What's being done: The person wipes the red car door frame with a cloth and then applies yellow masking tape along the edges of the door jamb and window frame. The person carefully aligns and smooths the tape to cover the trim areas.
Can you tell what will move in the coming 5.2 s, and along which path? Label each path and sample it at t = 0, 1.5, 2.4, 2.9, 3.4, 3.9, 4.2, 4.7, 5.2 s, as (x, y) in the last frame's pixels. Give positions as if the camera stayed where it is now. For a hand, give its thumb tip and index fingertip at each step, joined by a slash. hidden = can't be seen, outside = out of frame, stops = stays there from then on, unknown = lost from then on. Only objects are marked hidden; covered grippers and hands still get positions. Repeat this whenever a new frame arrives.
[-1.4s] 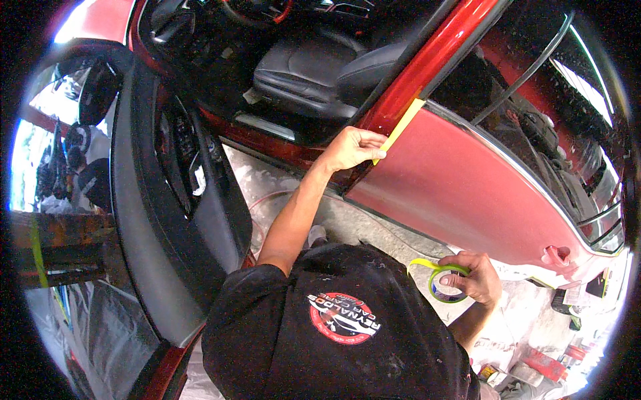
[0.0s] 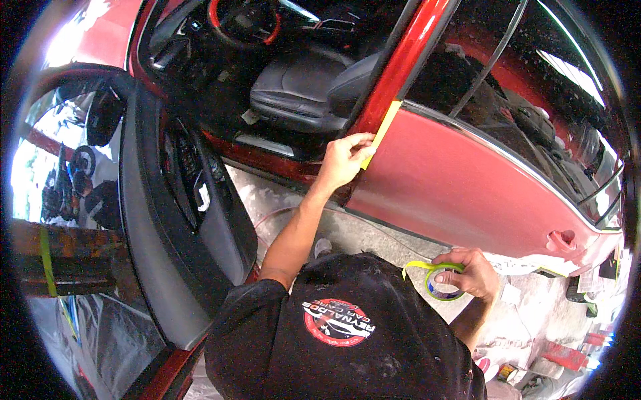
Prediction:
roll of yellow masking tape: (447, 281) (328, 68) (380, 58) (344, 133) (376, 138) (391, 145) (393, 145) (401, 145) (404, 143)
left hand: (371, 148)/(371, 138) (352, 150)/(356, 149) (386, 150)/(381, 138) (329, 152)/(338, 153) (356, 172)/(362, 178) (374, 187)/(374, 191) (372, 186)/(368, 183) (375, 188)/(372, 187) (369, 188)/(371, 171)
right hand: (435, 281)/(437, 263) (314, 55)/(308, 43) (364, 36)/(361, 20) (336, 133)/(336, 126) (369, 135)/(368, 141) (381, 143)/(375, 152) (380, 142)/(383, 153) (386, 145)/(392, 153) (391, 144)/(388, 155)

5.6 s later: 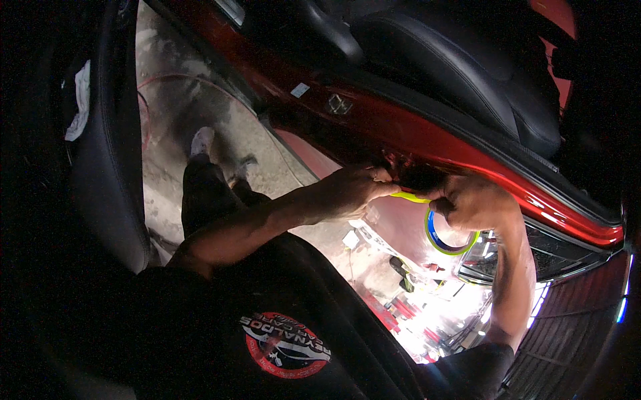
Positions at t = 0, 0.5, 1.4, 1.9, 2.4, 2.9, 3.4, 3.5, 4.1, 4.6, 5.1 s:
roll of yellow masking tape: (452, 227) (450, 227) (431, 316) (388, 302) (389, 297) (386, 293) (352, 262) (341, 256) (278, 173) (311, 186) (289, 165)
left hand: (372, 206)/(398, 189) (375, 197)/(402, 191) (379, 188)/(380, 176) (348, 170)/(351, 159) (373, 177)/(371, 163) (363, 178)/(363, 162) (356, 151)/(361, 137) (352, 154)/(356, 140) (371, 146)/(378, 143) (292, 143)/(303, 132) (275, 173)/(287, 169)
right hand: (441, 207)/(419, 196) (439, 212)/(425, 205) (429, 314)/(431, 290) (389, 296)/(389, 281) (389, 294)/(389, 281) (383, 296)/(386, 281) (352, 272)/(355, 251) (347, 259)/(348, 241) (285, 179)/(290, 165) (289, 196)/(317, 189) (288, 193)/(306, 190)

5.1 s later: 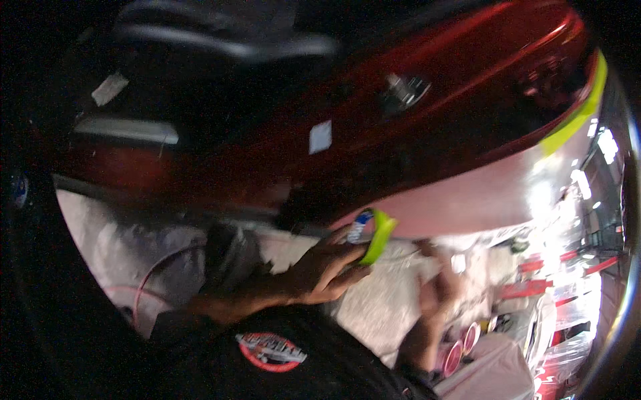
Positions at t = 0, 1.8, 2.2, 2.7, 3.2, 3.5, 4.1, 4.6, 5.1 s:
roll of yellow masking tape: (371, 236) (342, 224) (324, 266) (324, 232) (329, 236) (329, 239) (327, 242) (339, 233) (341, 236)
left hand: (365, 264)/(374, 243) (348, 208)/(358, 209) (316, 271)/(337, 256) (337, 228)/(335, 223) (347, 229)/(336, 226) (348, 228)/(336, 228) (357, 240)/(345, 238) (360, 223)/(351, 224) (363, 221)/(354, 222)

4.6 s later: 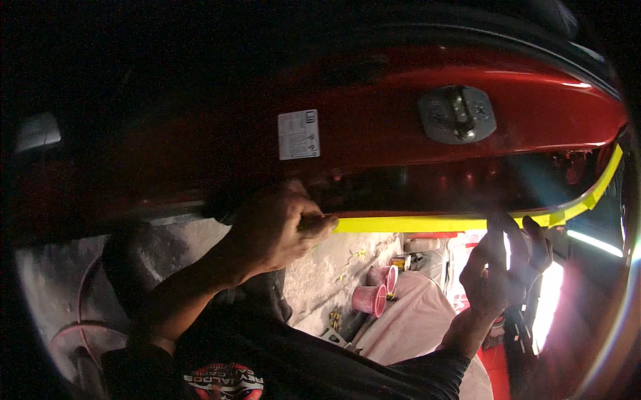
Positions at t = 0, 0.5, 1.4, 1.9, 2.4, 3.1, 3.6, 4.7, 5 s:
roll of yellow masking tape: (303, 238) (307, 242) (321, 241) (324, 236) (327, 231) (298, 282) (315, 297) (269, 288) (266, 286)
left hand: (330, 229)/(315, 225) (332, 225)/(318, 223) (348, 224)/(329, 223) (354, 219)/(339, 214) (339, 227)/(328, 217) (285, 293)/(301, 281) (286, 254)/(282, 242) (552, 200)/(584, 183) (566, 197)/(584, 178)
right hand: (496, 237)/(494, 215) (469, 243)/(468, 218) (398, 240)/(401, 222) (364, 241)/(363, 223) (365, 240)/(361, 213) (303, 288)/(312, 257) (317, 295)/(309, 283) (271, 281)/(259, 270) (266, 278)/(257, 269)

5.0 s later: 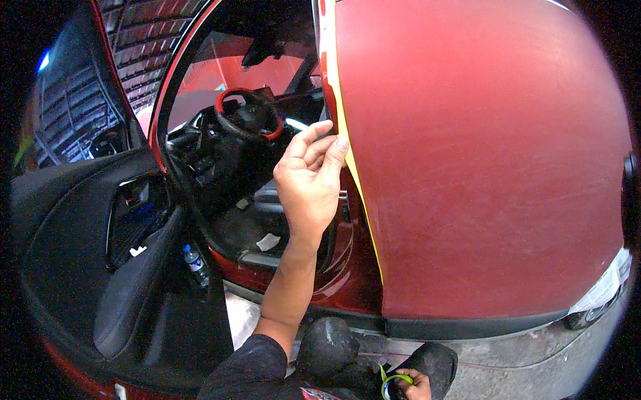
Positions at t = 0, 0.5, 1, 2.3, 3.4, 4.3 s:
roll of yellow masking tape: (398, 388) (398, 389) (400, 392) (368, 352) (350, 335) (352, 325)
left hand: (344, 138)/(330, 124) (377, 199)/(344, 166) (367, 216)/(357, 196) (358, 341)/(371, 337) (363, 338)/(372, 335) (363, 329)/(372, 327)
right hand: (400, 380)/(396, 370) (399, 379)/(397, 370) (400, 384)/(401, 376) (400, 355)/(394, 341) (406, 321)/(406, 312) (393, 271)/(390, 260)

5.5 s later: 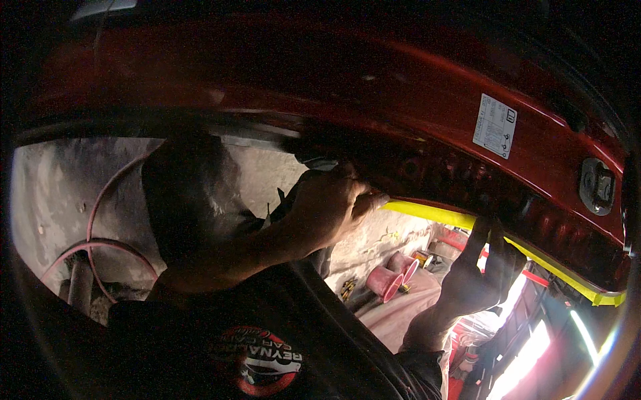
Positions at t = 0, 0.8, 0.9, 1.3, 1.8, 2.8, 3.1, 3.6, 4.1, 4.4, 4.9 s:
left hand: (379, 206)/(365, 196) (378, 206)/(350, 191) (372, 199)/(345, 180) (376, 253)/(411, 221) (383, 255)/(405, 217) (410, 244)/(435, 206) (419, 243)/(454, 212) (420, 243)/(458, 214) (418, 243)/(454, 213) (429, 247)/(468, 215) (468, 236)/(494, 223)
right hand: (483, 223)/(495, 218) (477, 222)/(489, 218) (477, 222)/(489, 216) (477, 222)/(488, 214) (480, 224)/(487, 214) (482, 226)/(492, 215) (481, 225)/(492, 216) (483, 233)/(524, 229) (488, 230)/(543, 244) (516, 239)/(558, 291) (460, 254)/(490, 264)

